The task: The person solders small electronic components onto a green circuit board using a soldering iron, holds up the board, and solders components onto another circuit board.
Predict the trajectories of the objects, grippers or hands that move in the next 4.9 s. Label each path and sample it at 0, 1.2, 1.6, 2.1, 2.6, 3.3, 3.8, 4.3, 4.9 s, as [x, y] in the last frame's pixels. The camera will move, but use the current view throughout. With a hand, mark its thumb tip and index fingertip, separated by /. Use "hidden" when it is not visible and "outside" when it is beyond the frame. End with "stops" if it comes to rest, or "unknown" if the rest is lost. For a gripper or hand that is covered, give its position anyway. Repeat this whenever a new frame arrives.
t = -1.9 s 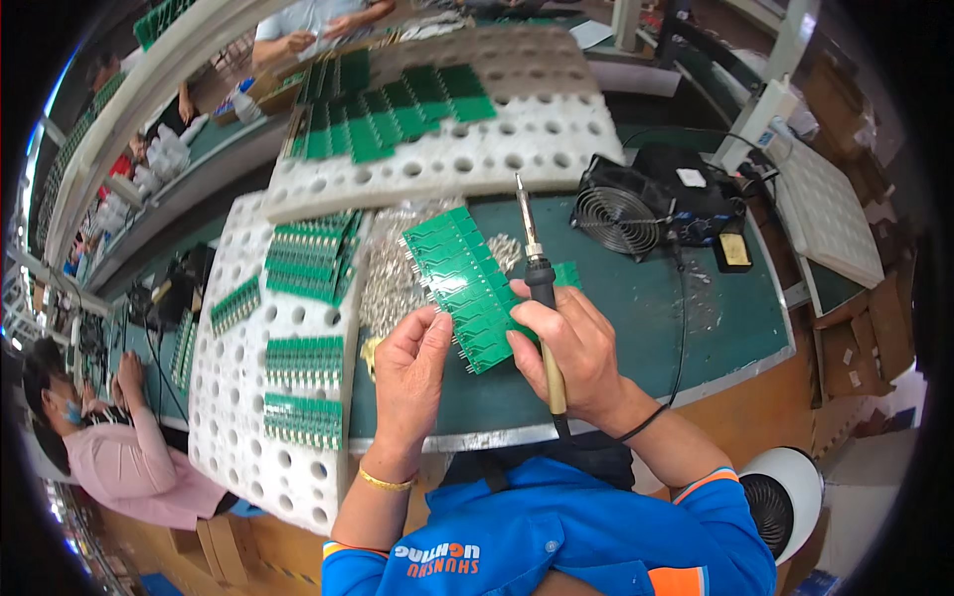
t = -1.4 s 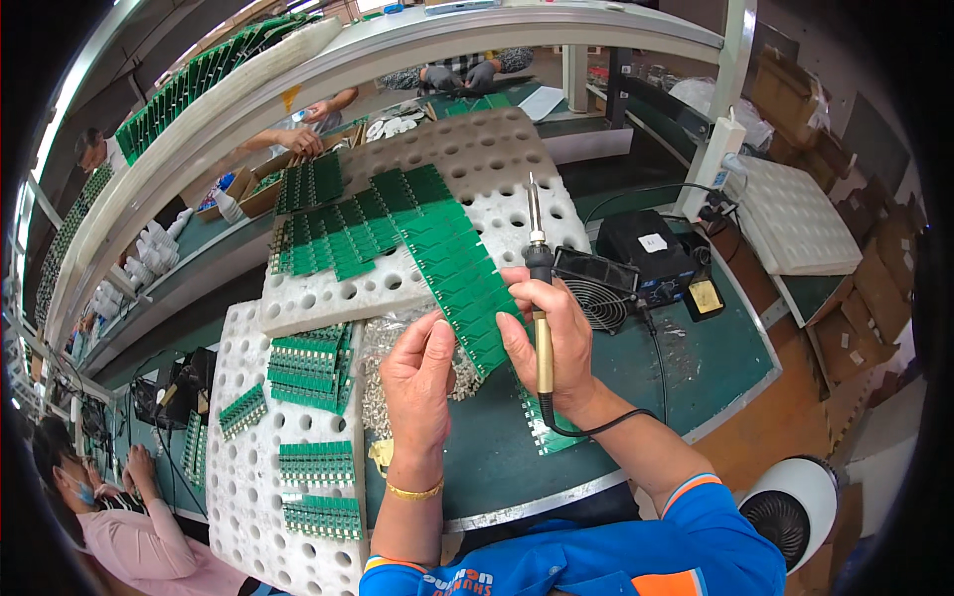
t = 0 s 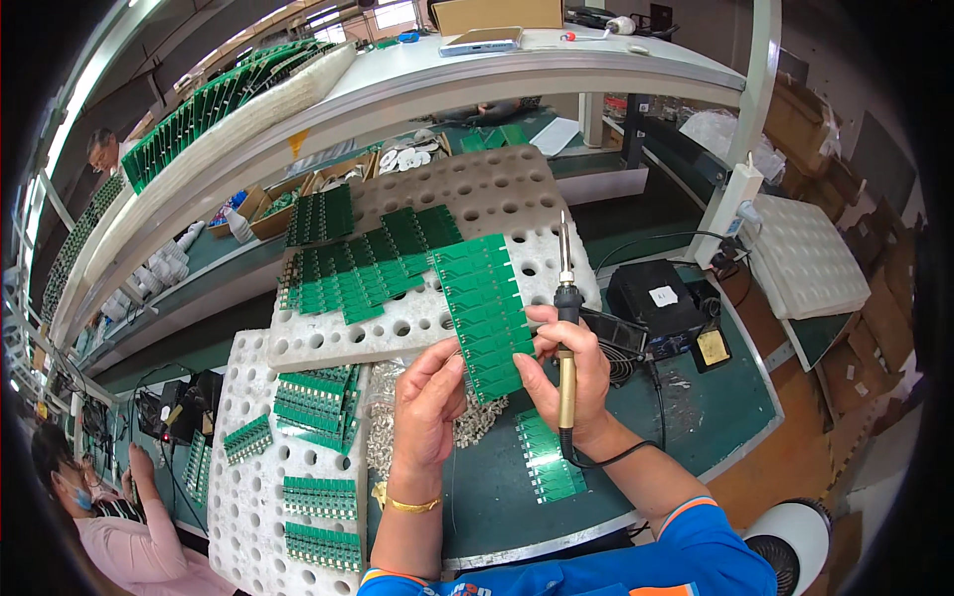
green circuit board panel: [484, 314] [504, 324] [509, 333] [501, 349] [502, 351] [496, 346] [489, 350] [472, 348] [441, 339]
soldering iron: [568, 302] [583, 300] [580, 303] [570, 327] [571, 337] [563, 319] [553, 317] [558, 314] [525, 354]
thin solder wire: [453, 358] [466, 363] [457, 361] [459, 364] [459, 365] [456, 365] [449, 376] [425, 369] [399, 360]
left hand: [453, 355]/[467, 334] [474, 365]/[484, 345] [461, 362]/[467, 338] [469, 365]/[464, 347] [472, 366]/[465, 354] [469, 368]/[459, 354] [470, 369]/[456, 359] [445, 360]/[440, 357] [409, 350]/[409, 350]
right hand: [516, 357]/[540, 325] [527, 353]/[557, 323] [528, 358]/[557, 329] [517, 377]/[545, 357] [517, 381]/[541, 367] [516, 367]/[540, 347] [513, 362]/[530, 343] [516, 364]/[533, 341] [506, 389]/[496, 381]

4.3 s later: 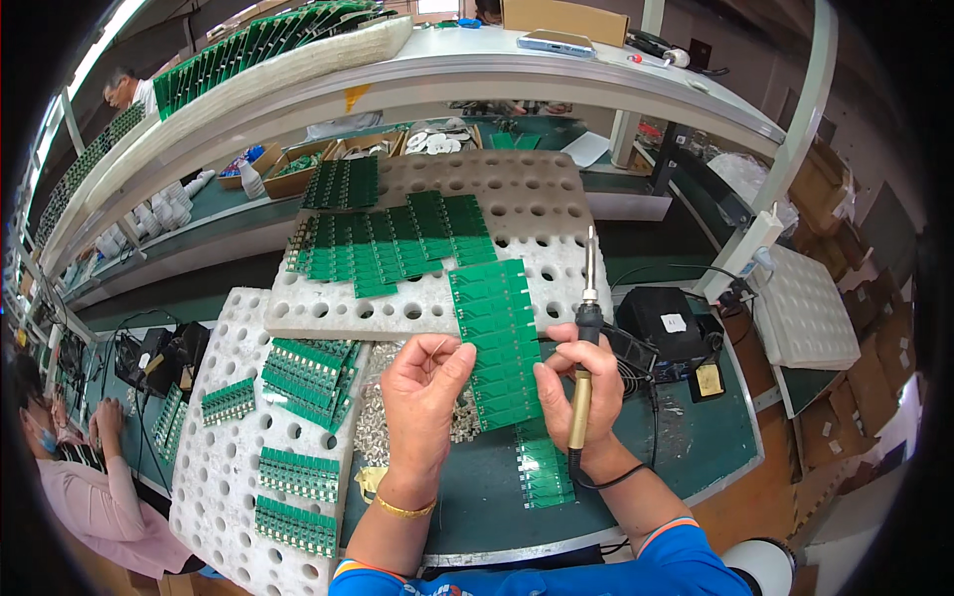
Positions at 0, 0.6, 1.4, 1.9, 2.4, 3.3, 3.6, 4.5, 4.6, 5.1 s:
green circuit board panel: [498, 343] [468, 328] [491, 347] [495, 343] [492, 343] [501, 349] [497, 353] [493, 353] stops
soldering iron: [589, 322] [550, 356] [550, 345] [554, 336] [551, 330] [563, 325] [559, 327] [550, 326] [548, 324] [543, 322]
thin solder wire: [446, 356] [419, 343] [454, 353] [457, 359] [455, 357] [439, 355] [414, 346] [398, 339] stops
left hand: [468, 350]/[463, 346] [432, 333]/[432, 334] [484, 361]/[464, 339] [495, 364]/[471, 339] [490, 369]/[467, 339] [455, 350]/[407, 295] [419, 342]/[404, 300] [390, 334]/[395, 302] stops
right hand: [537, 365]/[562, 345] [521, 389]/[521, 379] [526, 387]/[528, 372] [539, 382]/[533, 363] [523, 375]/[534, 361] [534, 371]/[549, 357] [530, 372]/[548, 359] [523, 374]/[542, 357] stops

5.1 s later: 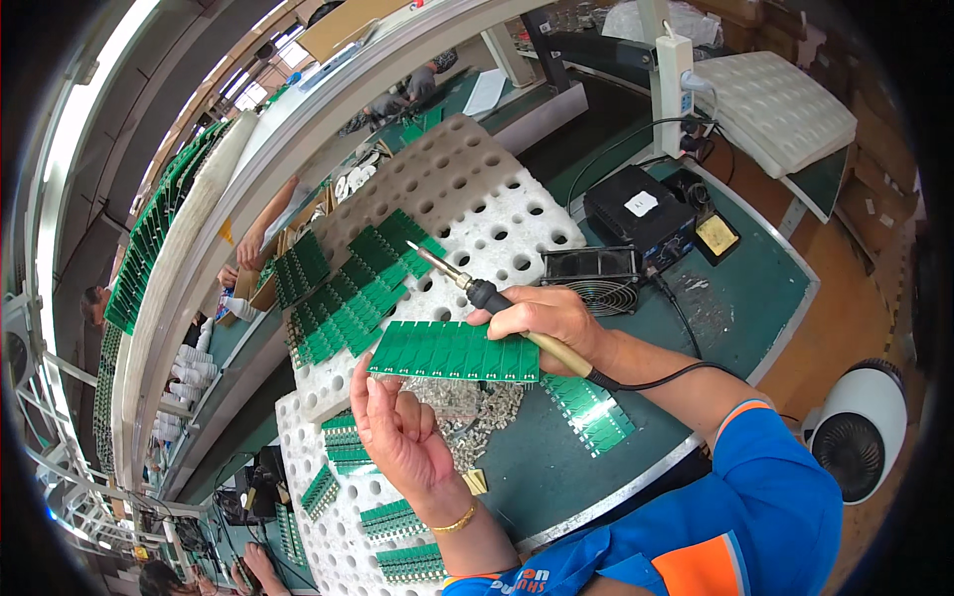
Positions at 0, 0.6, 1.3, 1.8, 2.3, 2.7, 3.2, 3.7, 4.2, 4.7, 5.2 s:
green circuit board panel: [453, 352] [449, 351] [461, 347] [459, 353] [457, 356] [468, 351] [474, 343] [476, 343] [475, 344] [469, 335] [467, 330]
soldering iron: [486, 297] [480, 295] [502, 288] [511, 305] [509, 312] [509, 291] [505, 284] [505, 283] [500, 285] [501, 271] [518, 246]
thin solder wire: [374, 383] [372, 382] [393, 376] [390, 372] [386, 374] [388, 371] [401, 374] [400, 376] [398, 382] [394, 374] [395, 370]
left hand: [364, 383]/[360, 353] [363, 381]/[354, 354] [389, 374]/[378, 350] [391, 374]/[378, 348] [383, 372]/[374, 348] [387, 371]/[378, 349] [410, 370]/[382, 353] [411, 372]/[384, 358] [410, 373]/[382, 364] [398, 372]/[387, 375] [395, 365]/[396, 363]
right hand: [497, 349]/[492, 330] [496, 350]/[485, 331] [505, 354]/[503, 328] [512, 360]/[505, 341] [511, 358]/[500, 346] [514, 347]/[513, 329] [509, 347]/[517, 317] [513, 339]/[516, 315] [521, 342]/[516, 316] [512, 338]/[514, 296] [523, 302]/[533, 260]

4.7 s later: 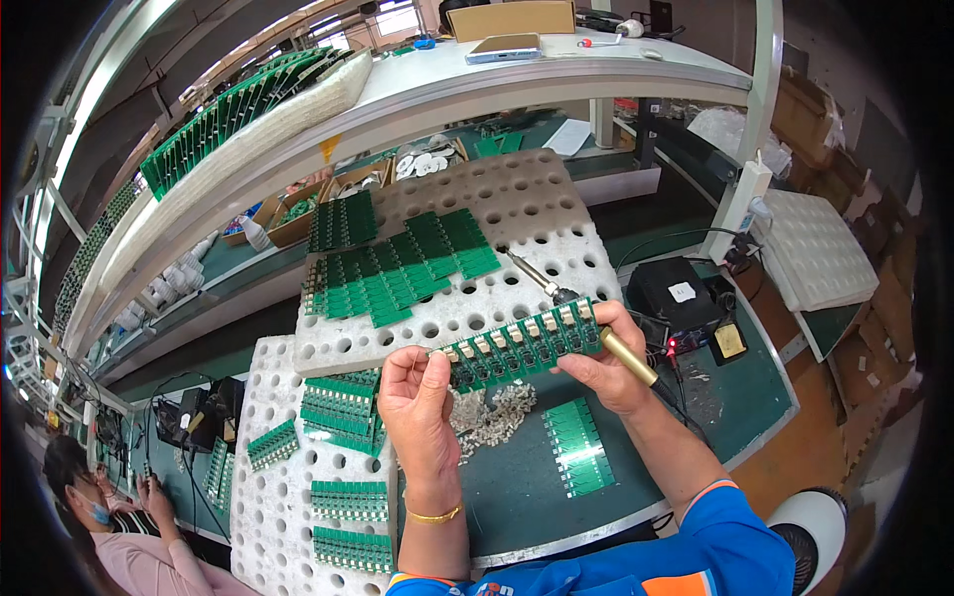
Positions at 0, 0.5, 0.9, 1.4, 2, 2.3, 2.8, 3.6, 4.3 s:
green circuit board panel: [520, 346] [521, 340] [515, 342] [516, 347] [525, 356] [512, 265] [490, 362] [503, 384] [504, 384]
soldering iron: [568, 301] [592, 286] [589, 284] [599, 282] [584, 289] [566, 219] [581, 374] [587, 420] [582, 433]
thin solder wire: [432, 356] [435, 353] [425, 354] [428, 356] [447, 372] [446, 385] [460, 386] [471, 410] [472, 410]
left hand: [438, 355]/[424, 354] [438, 348]/[437, 347] [424, 350]/[434, 349] [427, 351]/[437, 359] [449, 366]/[459, 364] [445, 378]/[455, 385] [459, 380]/[466, 360] [480, 411]/[480, 381] [480, 408]/[481, 380]
right hand: [557, 363]/[570, 326] [579, 334]/[598, 302] [577, 330]/[596, 302] [592, 321]/[602, 300] [585, 339]/[593, 311] [565, 267]/[562, 247] [568, 396]/[563, 386] [578, 436]/[561, 426] [576, 444]/[567, 460]

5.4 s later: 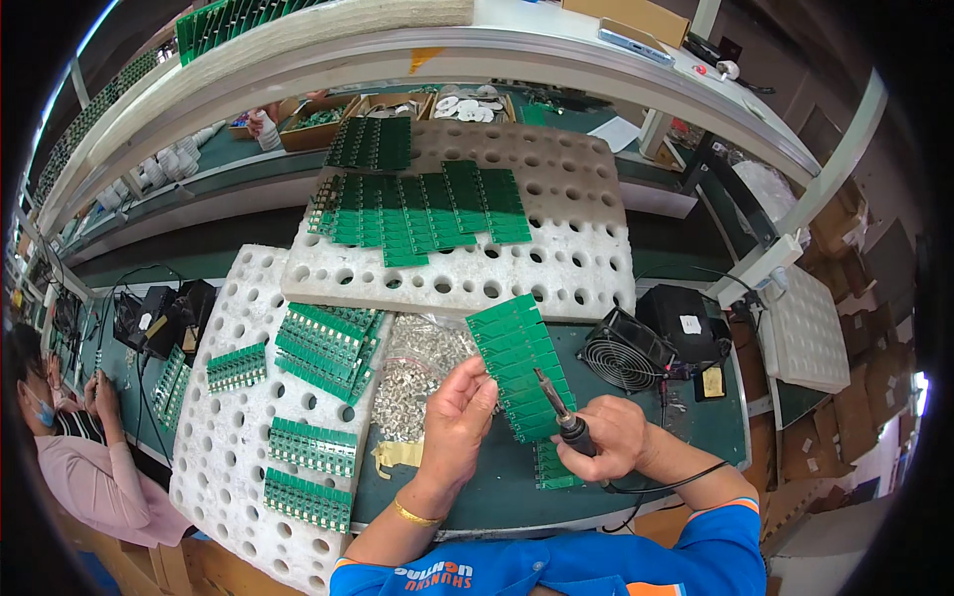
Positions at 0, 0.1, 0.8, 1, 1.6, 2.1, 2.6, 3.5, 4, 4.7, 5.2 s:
green circuit board panel: [522, 367] [524, 366] [527, 367] [527, 367] [526, 370] [533, 385] [533, 399] [532, 403] [530, 401] [526, 401] [528, 390]
soldering iron: [574, 431] [576, 428] [580, 432] [578, 433] [583, 429] [582, 435] [584, 426] [581, 425] [590, 427] [604, 417] [590, 404]
left hand: [494, 381]/[498, 355] [496, 381]/[500, 355] [500, 379]/[501, 350] [498, 377]/[501, 349] [500, 382]/[503, 355] [498, 389]/[507, 374] [498, 399]/[505, 383] [497, 404]/[503, 385] [496, 401]/[502, 385] [492, 401]/[501, 386] [494, 391]/[503, 377]
right hand: [567, 440]/[562, 453] [566, 439]/[563, 451] [568, 444]/[566, 452] [567, 445]/[565, 452] [563, 448]/[565, 450] [573, 469]/[574, 458] [599, 450]/[586, 447] [595, 449]/[584, 444] [606, 450]/[593, 446] [602, 439]/[606, 429] [573, 449]/[580, 425]

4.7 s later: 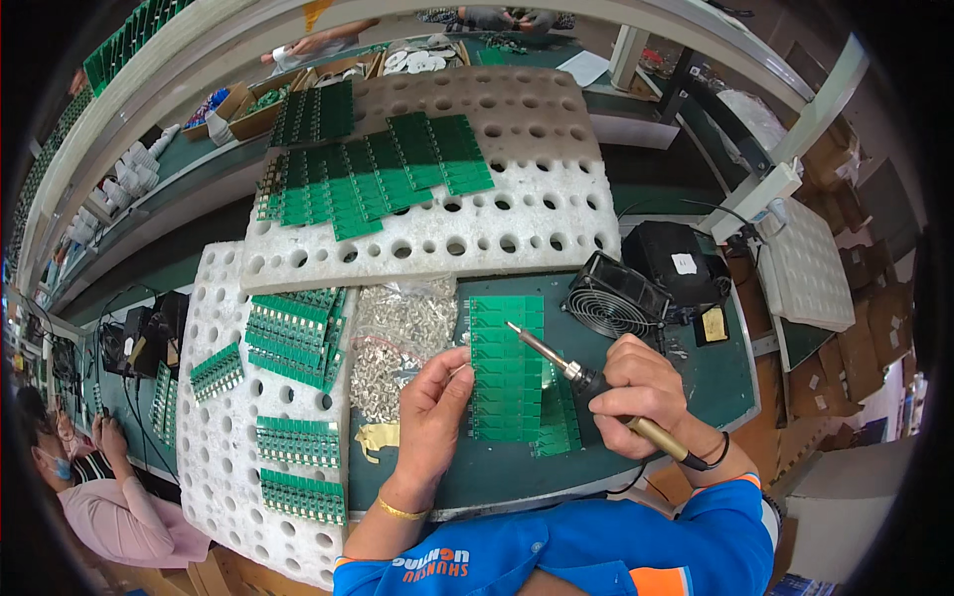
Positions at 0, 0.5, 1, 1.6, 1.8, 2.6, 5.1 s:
green circuit board panel: [505, 368] [505, 356] [503, 354] [495, 347] [494, 349] [510, 318] [483, 268]
soldering iron: [590, 384] [573, 370] [565, 368] [555, 370] [554, 371] [570, 342] hidden
thin solder wire: [462, 367] [463, 360] [461, 361] [452, 353] [452, 352] [471, 335] [571, 525]
left hand: [467, 372]/[477, 354] [468, 362]/[478, 344] [468, 361]/[476, 341] [458, 350]/[467, 338] [459, 351]/[466, 340] [483, 326]/[480, 305] outside
right hand: [592, 407]/[591, 400] [559, 421]/[563, 396] [540, 412]/[554, 396] [531, 417]/[543, 401] [531, 417]/[544, 401] [538, 383]/[556, 369] unknown

